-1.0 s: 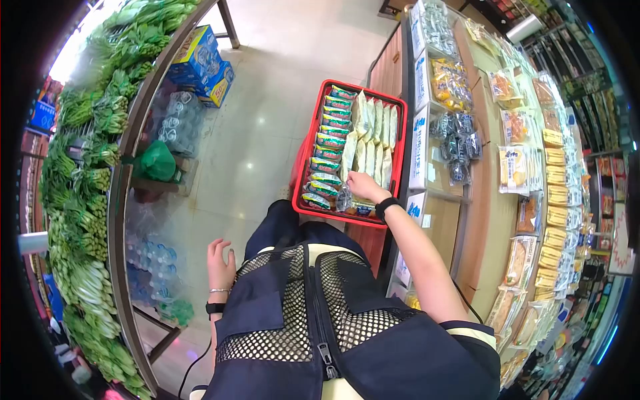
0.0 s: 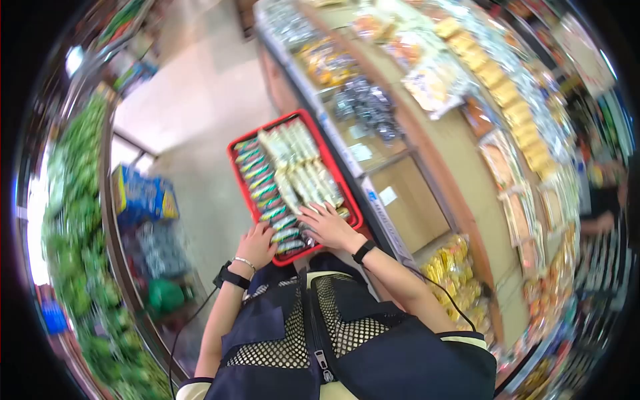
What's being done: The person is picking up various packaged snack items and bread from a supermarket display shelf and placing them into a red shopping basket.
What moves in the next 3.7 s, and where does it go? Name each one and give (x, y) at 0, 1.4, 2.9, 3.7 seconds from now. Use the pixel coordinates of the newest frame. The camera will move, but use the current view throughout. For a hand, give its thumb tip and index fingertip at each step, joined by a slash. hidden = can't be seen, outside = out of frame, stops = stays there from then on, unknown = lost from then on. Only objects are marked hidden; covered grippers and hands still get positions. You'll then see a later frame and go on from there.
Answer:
small dark snack in clear wrapper: (309, 238) (307, 209) hidden hidden
left hand: (276, 241)/(273, 228) (251, 158)/(252, 161) (230, 38)/(232, 40) (227, 25)/(228, 25)
right hand: (308, 231)/(301, 213) (319, 283)/(322, 282) (248, 41)/(255, 44) (252, 35)/(262, 38)

